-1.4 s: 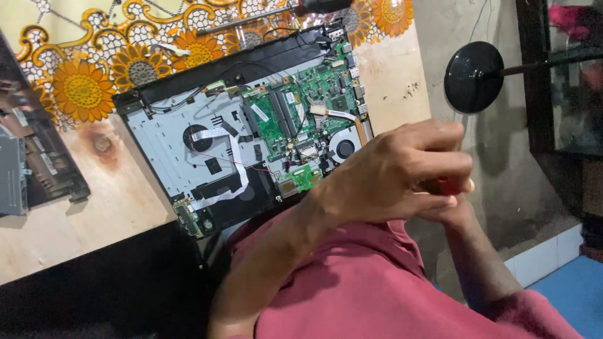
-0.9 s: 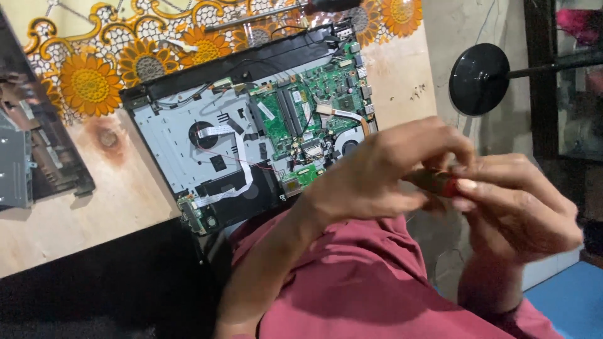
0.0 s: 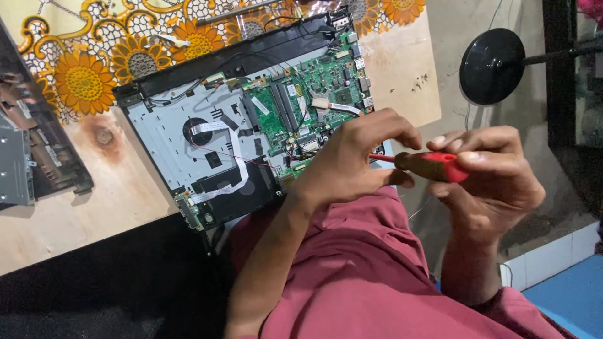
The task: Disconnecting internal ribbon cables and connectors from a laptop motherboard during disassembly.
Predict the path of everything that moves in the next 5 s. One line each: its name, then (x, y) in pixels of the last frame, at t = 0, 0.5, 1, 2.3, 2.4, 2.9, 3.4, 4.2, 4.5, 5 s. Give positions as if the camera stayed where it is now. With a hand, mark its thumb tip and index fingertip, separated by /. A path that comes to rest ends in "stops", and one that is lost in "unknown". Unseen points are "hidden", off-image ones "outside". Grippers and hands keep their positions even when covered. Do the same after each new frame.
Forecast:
red and tan screwdriver: (420, 164) (422, 163) (428, 159) (433, 149) (433, 148) (411, 166) (410, 166) (444, 160) (433, 166) (433, 165)
left hand: (409, 182)/(418, 146) (373, 166)/(409, 145) (390, 161)/(390, 145) (351, 153)/(357, 139) (350, 153)/(356, 139) (349, 154)/(355, 138) (353, 154)/(358, 139) (349, 149)/(355, 136) (349, 156)/(355, 140) (349, 158)/(350, 141)
right hand: (437, 191)/(467, 159) (448, 190)/(470, 141) (380, 159)/(401, 165) (385, 154)/(401, 138) (385, 154)/(401, 137) (379, 160)/(385, 170) (375, 169)/(384, 154) (383, 160)/(398, 147) (378, 161)/(395, 150) (380, 163)/(386, 155)

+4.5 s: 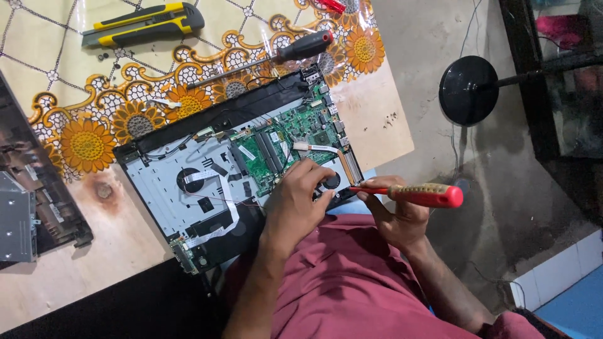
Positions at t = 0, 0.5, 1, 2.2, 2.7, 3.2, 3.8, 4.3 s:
red and tan screwdriver: (407, 193) (408, 192) (403, 195) (406, 206) (382, 211) (406, 204) (411, 201) (419, 179)
left hand: (331, 192)/(334, 176) (333, 193)/(331, 178) (333, 195)/(331, 177) (333, 194)/(331, 177) (333, 195)/(330, 177) (334, 195)/(330, 177) (335, 193)/(328, 178) (346, 222)/(339, 225)
right hand: (359, 193)/(369, 183) (360, 195)/(364, 188) (360, 195)/(367, 192) (362, 198)/(367, 188) (354, 205)/(349, 201) (356, 197)/(360, 190) (359, 195)/(370, 193) (393, 192)/(385, 196)

